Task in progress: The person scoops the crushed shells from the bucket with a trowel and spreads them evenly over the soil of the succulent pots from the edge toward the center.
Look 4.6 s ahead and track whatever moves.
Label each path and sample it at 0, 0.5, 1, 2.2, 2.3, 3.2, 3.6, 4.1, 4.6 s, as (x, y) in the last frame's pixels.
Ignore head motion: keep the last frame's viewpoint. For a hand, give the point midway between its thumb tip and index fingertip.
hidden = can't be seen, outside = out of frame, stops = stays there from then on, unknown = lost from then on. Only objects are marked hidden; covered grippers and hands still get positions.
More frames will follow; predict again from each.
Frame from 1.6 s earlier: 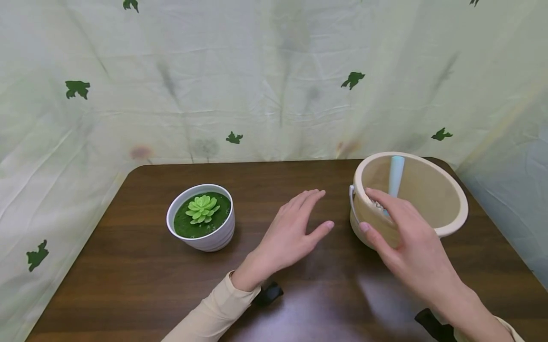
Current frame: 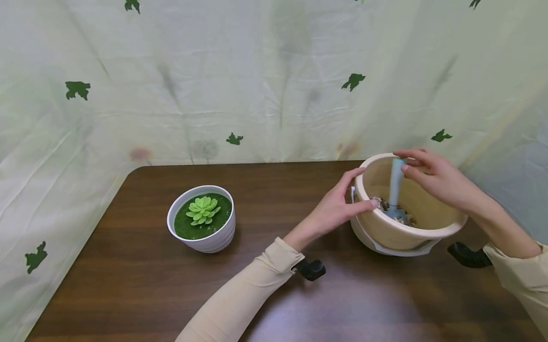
light blue trowel: (395, 191) (403, 192) (412, 176) (404, 187) (402, 189) (407, 193) (406, 189) (420, 182) (427, 180)
right hand: (389, 163) (395, 168) (424, 150) (398, 160) (397, 163) (411, 163) (415, 159) (440, 155) (452, 157)

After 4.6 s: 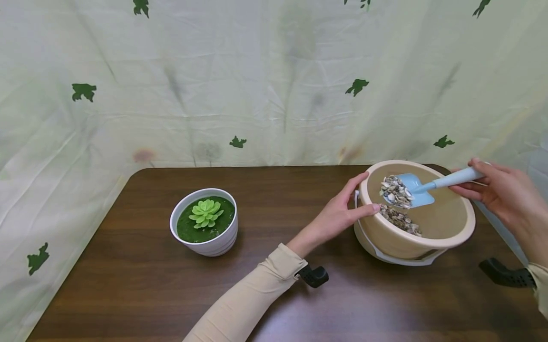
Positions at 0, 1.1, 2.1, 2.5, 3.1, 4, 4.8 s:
light blue trowel: (431, 185) (419, 182) (378, 180) (360, 184) (318, 191) (277, 203) (270, 197)
left hand: (365, 189) (332, 218) (270, 250) (232, 270) (176, 259) (178, 220) (187, 214)
right hand: (456, 163) (457, 165) (420, 164) (398, 166) (355, 173) (305, 185) (293, 182)

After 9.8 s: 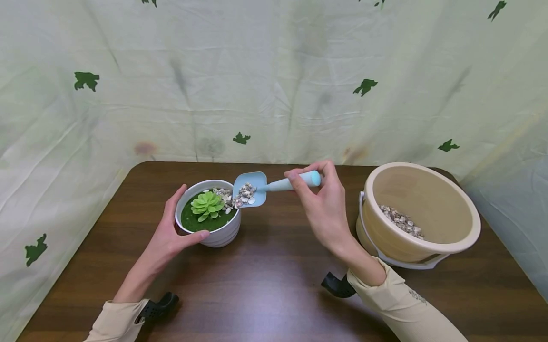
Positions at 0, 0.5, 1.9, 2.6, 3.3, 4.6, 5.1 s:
light blue trowel: (272, 186) (273, 187) (269, 188) (263, 191) (266, 190) (282, 181) (306, 177)
left hand: (190, 208) (189, 207) (192, 208) (191, 208) (191, 208) (188, 211) (172, 234)
right hand: (288, 175) (286, 176) (279, 182) (271, 192) (274, 193) (301, 178) (336, 171)

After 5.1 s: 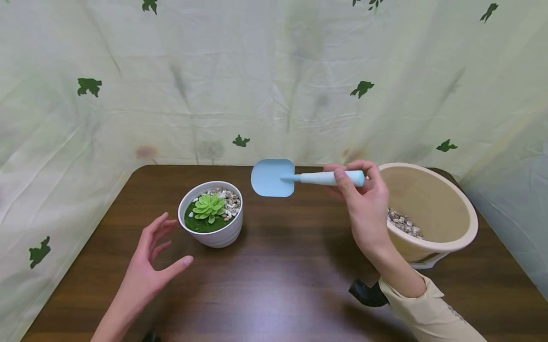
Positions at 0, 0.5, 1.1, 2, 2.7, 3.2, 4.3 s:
light blue trowel: (303, 178) (338, 176) (393, 171) (443, 176) (410, 190) (404, 203) (413, 201)
left hand: (173, 235) (209, 261) (278, 247) (334, 223) (375, 200) stops
right hand: (333, 171) (373, 168) (434, 161) (481, 153) (418, 176) (409, 184) (425, 177)

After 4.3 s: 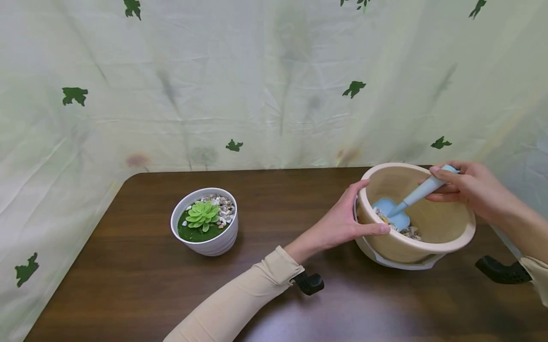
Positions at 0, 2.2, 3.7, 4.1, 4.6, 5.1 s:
light blue trowel: (408, 200) (425, 189) (361, 182) (344, 182) (325, 181) (304, 188)
left hand: (369, 203) (353, 204) (267, 244) (242, 254) (214, 274) (167, 267)
right hand: (420, 176) (466, 175) (395, 166) (377, 165) (362, 166) (339, 170)

